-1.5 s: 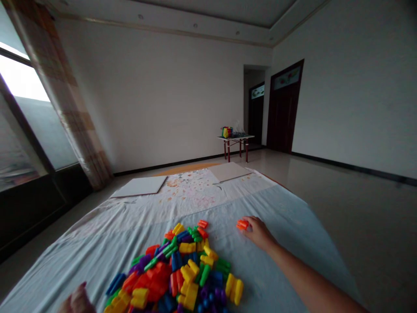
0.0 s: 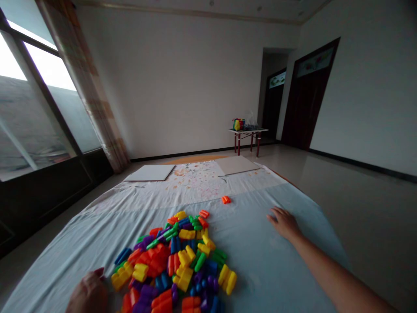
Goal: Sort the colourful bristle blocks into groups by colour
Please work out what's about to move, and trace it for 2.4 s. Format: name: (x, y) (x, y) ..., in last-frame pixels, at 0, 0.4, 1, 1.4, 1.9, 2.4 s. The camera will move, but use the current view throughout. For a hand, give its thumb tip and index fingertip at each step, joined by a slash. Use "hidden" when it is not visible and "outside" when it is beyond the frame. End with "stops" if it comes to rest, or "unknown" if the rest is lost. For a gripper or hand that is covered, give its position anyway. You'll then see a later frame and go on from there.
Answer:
yellow bristle block: (208, 242) (208, 242) (208, 242) (208, 242) (211, 240) (214, 251)
left hand: (93, 274)/(104, 274) (97, 271)/(110, 270) (100, 270)/(112, 269) (101, 270)/(113, 269) (99, 274)/(112, 271) (100, 274)/(114, 273)
right hand: (268, 216)/(267, 212) (213, 220)/(211, 213) (198, 221)/(196, 218) (202, 243)/(199, 235) (210, 245)/(208, 236) (211, 241)/(209, 239)

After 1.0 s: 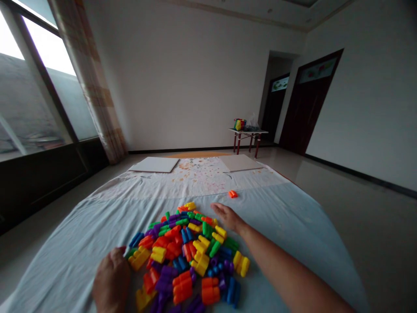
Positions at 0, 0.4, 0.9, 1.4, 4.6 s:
yellow bristle block: (221, 231) (221, 231) (223, 229) (226, 238) (257, 192)
yellow bristle block: (218, 237) (218, 237) (218, 237) (218, 237) (236, 221)
right hand: (213, 209)/(207, 208) (217, 229)/(211, 224) (223, 232)/(219, 225) (223, 229)/(221, 228) (236, 232)/(234, 218)

